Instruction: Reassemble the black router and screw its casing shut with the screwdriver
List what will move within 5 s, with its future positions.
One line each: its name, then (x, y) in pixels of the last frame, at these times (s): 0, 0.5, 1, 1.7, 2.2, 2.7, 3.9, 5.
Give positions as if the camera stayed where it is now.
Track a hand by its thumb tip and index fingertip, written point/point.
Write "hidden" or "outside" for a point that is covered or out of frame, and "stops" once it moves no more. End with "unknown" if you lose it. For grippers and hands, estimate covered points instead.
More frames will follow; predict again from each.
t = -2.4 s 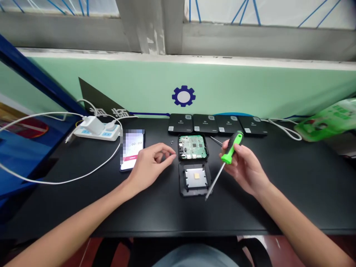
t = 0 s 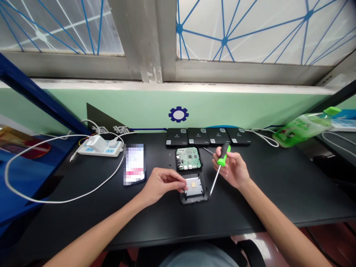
green and black screwdriver: (225, 165) (228, 163) (227, 163) (218, 161) (216, 165) (216, 165) (196, 170) (194, 173)
small screw: (186, 186) hidden hidden (189, 195) (187, 185) (186, 183) hidden hidden
left hand: (187, 184)/(185, 183) (186, 186)/(184, 177) (187, 192)/(188, 184) (187, 198)/(190, 185) (187, 190)/(188, 184) (186, 187)/(186, 175) (185, 185)/(185, 177) (183, 179)/(182, 186)

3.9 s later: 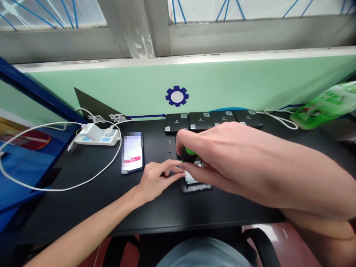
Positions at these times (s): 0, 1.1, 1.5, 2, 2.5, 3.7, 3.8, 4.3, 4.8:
left hand: (182, 173)/(182, 165) (181, 167)/(180, 174) (185, 167)/(181, 171) (182, 169)/(173, 175) (184, 168)/(181, 172) (183, 174)/(185, 166) (183, 175)/(184, 166) (185, 179)/(183, 162) (185, 180)/(180, 167)
right hand: (192, 167)/(206, 165) (191, 166)/(201, 168) (186, 164)/(200, 162) (193, 159)/(204, 160) (203, 160)/(203, 162) (187, 155)/(187, 152) (187, 152)/(190, 152) (189, 159)/(197, 158) (184, 154)/(199, 155)

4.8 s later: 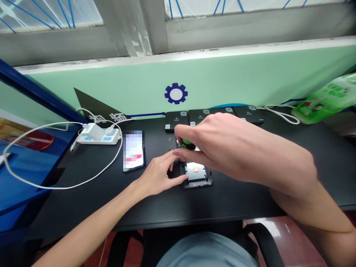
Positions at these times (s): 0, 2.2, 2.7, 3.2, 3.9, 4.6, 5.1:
green and black screwdriver: (186, 144) (181, 152) (183, 143) (182, 151) (183, 149) (184, 141) (185, 147)
right hand: (183, 150)/(198, 150) (182, 160)/(187, 158) (171, 151)/(194, 153) (190, 157)/(191, 157) (180, 152)/(196, 159) (163, 142)/(202, 150) (185, 157)/(198, 152)

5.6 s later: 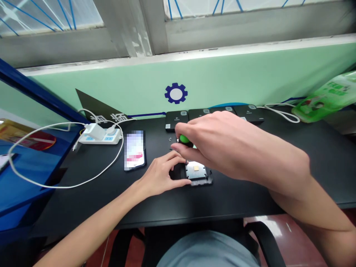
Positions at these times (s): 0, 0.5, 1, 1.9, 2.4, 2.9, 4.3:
green and black screwdriver: (185, 140) (188, 149) (188, 146) (193, 145) (193, 142) (192, 140) (188, 145)
right hand: (178, 147)/(195, 149) (193, 160)/(204, 160) (178, 156)/(194, 153) (198, 156)/(199, 151) (194, 147)/(207, 155) (183, 147)/(209, 154) (186, 158)/(202, 157)

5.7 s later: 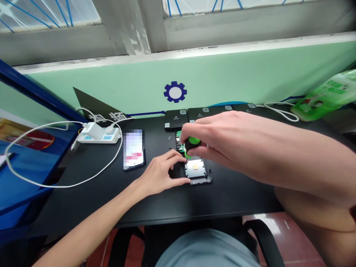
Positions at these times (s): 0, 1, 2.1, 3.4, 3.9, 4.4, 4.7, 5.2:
green and black screwdriver: (192, 144) (189, 146) (181, 144) (186, 144) (190, 144) (191, 141) stops
left hand: (190, 181)/(188, 162) (191, 181)/(185, 163) (190, 180)/(184, 163) (190, 180)/(184, 164) (191, 181)/(186, 162) (190, 181)/(186, 162) (191, 182)/(186, 162) (168, 151)/(171, 147)
right hand: (199, 153)/(196, 152) (204, 150)/(200, 152) (194, 151)/(188, 147) (209, 152)/(208, 155) (210, 151)/(199, 151) (195, 150)/(197, 144) (196, 150)/(197, 146) (199, 150)/(193, 141)

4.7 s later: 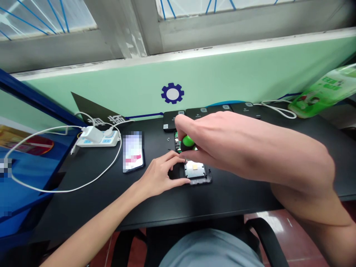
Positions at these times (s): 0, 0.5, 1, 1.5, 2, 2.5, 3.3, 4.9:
small screw: hidden hidden hidden hidden hidden (169, 147) (184, 158) hidden
left hand: (190, 183)/(185, 162) (167, 152)/(170, 148) (169, 151)/(170, 150) (168, 150)/(169, 149) (167, 150)/(169, 149) (167, 150)/(167, 149) (178, 164)/(185, 161) (186, 177)/(199, 178)
right hand: (193, 151)/(194, 146) (196, 150)/(190, 142) (195, 148)/(188, 140) (195, 148)/(188, 140) (202, 148)/(191, 141) (201, 147)/(190, 141) (197, 148)/(204, 151) (198, 159)/(199, 157)

